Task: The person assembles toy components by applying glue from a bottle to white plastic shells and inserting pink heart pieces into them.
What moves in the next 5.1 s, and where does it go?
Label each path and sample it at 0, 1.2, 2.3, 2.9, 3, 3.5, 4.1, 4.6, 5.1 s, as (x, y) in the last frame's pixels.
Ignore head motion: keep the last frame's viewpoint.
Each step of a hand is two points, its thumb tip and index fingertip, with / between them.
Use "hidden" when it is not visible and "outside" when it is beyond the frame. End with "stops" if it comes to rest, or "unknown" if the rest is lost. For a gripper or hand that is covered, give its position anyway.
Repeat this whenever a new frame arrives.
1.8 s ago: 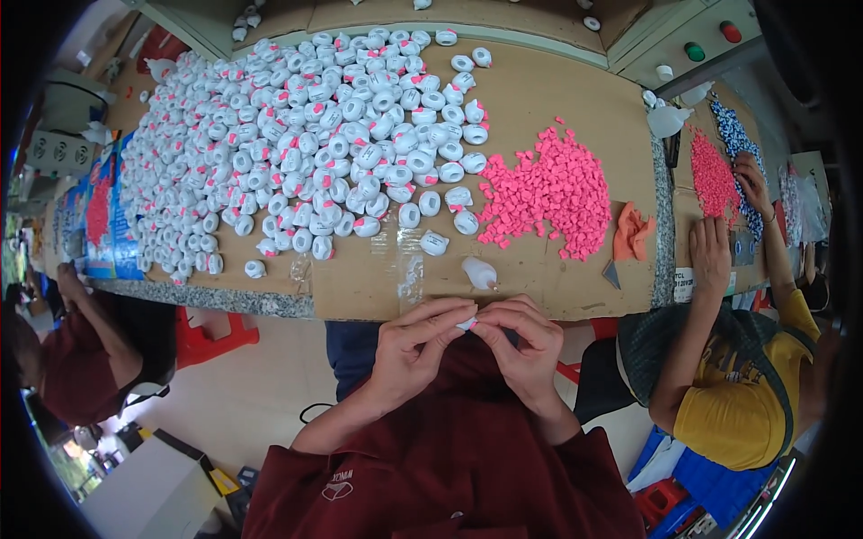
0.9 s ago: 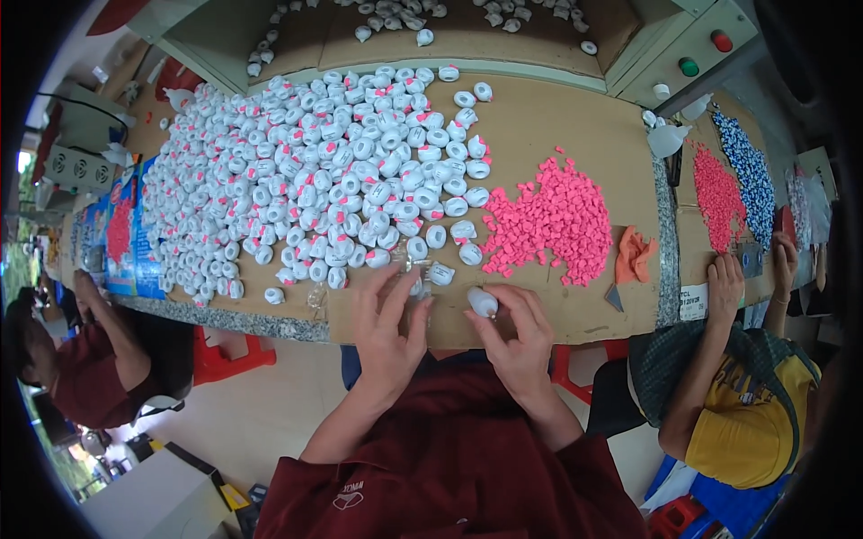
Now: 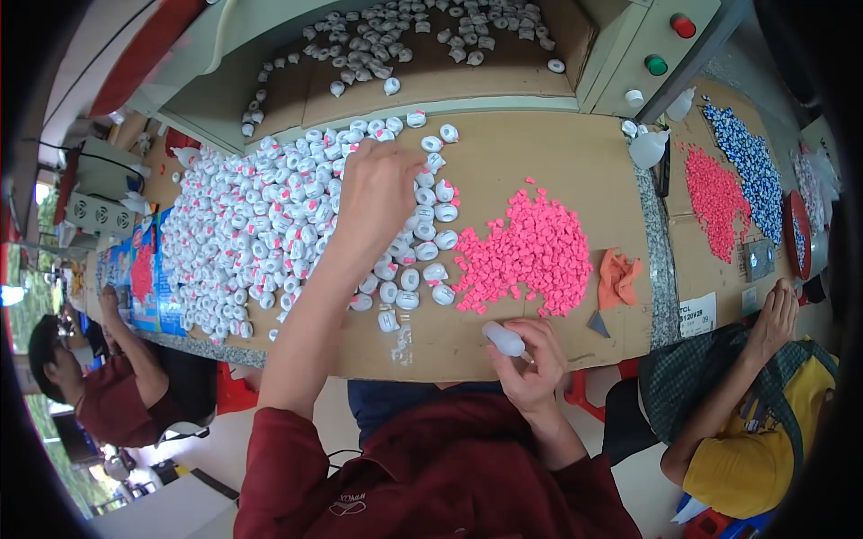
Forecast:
translucent glue bottle: (504, 338) (507, 358) (479, 350) (511, 376) (510, 375) (511, 373) (517, 376) (488, 341) (466, 331)
white plastic shell: hidden hidden (457, 346) (447, 340) (448, 339) (445, 340) (444, 339) (431, 362) (435, 367)
left hand: (415, 167)/(420, 159) (621, 141)/(635, 135) (435, 353)/(452, 333) (429, 346)/(444, 326) (429, 346)/(444, 326) (428, 344)/(442, 323) (428, 344)/(441, 322) (414, 364)/(427, 342) (422, 372)/(434, 351)
right hand: (491, 344)/(511, 325) (488, 363)/(511, 341) (459, 357)/(473, 332) (497, 381)/(510, 354) (496, 379)/(508, 352) (498, 378)/(509, 353) (501, 381)/(514, 355) (483, 348)/(493, 326) (538, 310)/(542, 297)

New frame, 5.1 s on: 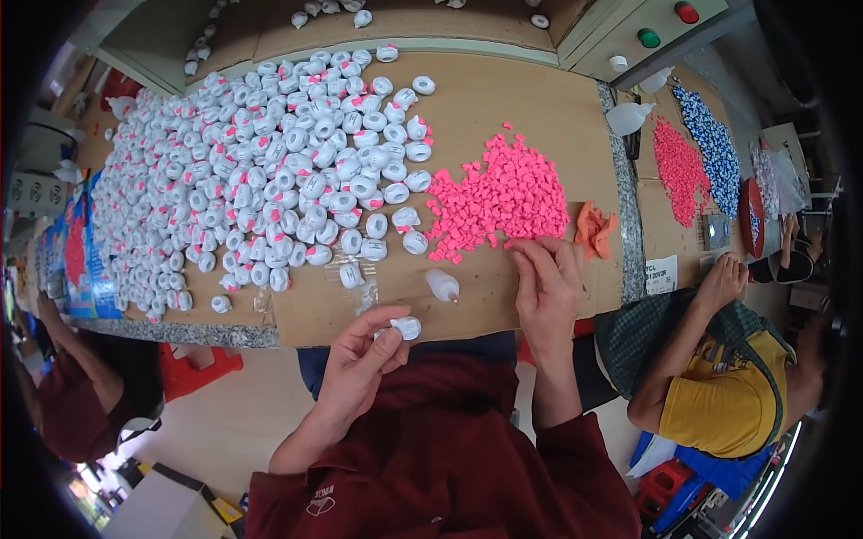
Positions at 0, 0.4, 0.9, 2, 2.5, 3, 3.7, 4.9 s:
translucent glue bottle: (442, 284) (442, 284) (442, 284) (442, 284) (442, 284) (442, 284) (507, 332) (508, 316)
white plastic shell: (406, 327) (416, 330) (426, 325) (436, 331) (443, 337) (401, 268) stops
white plastic shell: hidden hidden (400, 334) (402, 342) (408, 347) (369, 307) (412, 309) (408, 319)
pink heart piece: (508, 247) (498, 259) (479, 276) (448, 329) (457, 340) hidden hidden hidden
left hand: (393, 334)/(402, 309) (403, 336)/(414, 310) (416, 333)/(424, 307) (437, 346)/(432, 321) (442, 346)/(442, 325) (403, 311)/(385, 277) (416, 324)/(409, 286) (416, 337)/(410, 301)
right hand: (514, 261)/(519, 247) (516, 262)/(515, 251) (488, 289)/(495, 275) (455, 340)/(462, 329) (459, 338)/(461, 327) (445, 306)/(466, 278) (490, 340)/(504, 305) (489, 328)/(504, 296)

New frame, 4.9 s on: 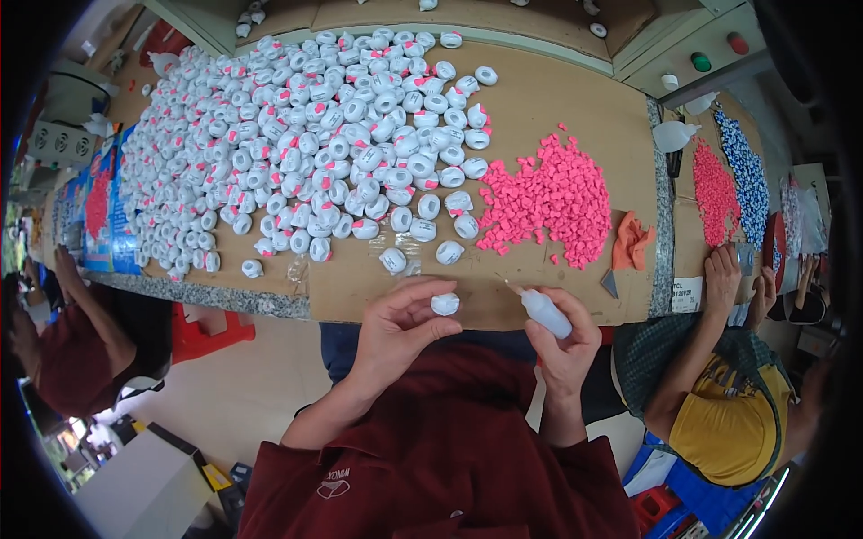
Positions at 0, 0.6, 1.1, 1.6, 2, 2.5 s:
translucent glue bottle: (546, 313) (491, 276) stops
white plastic shell: (445, 305) (457, 316) (475, 329) (474, 328) (392, 256) hidden
pink heart piece: (554, 259) (549, 258) (485, 332) (485, 327) hidden hidden
left hand: (451, 324)/(450, 287) (452, 328)/(458, 298) (464, 337)/(475, 313) (470, 336)/(480, 315) (415, 258)/(416, 223) (449, 229)/(469, 200)
right hand: (524, 323)/(543, 293) (556, 273)/(567, 262) (494, 330)/(502, 311) (488, 326)/(495, 320) (486, 293)/(509, 267) (486, 289)/(503, 262)

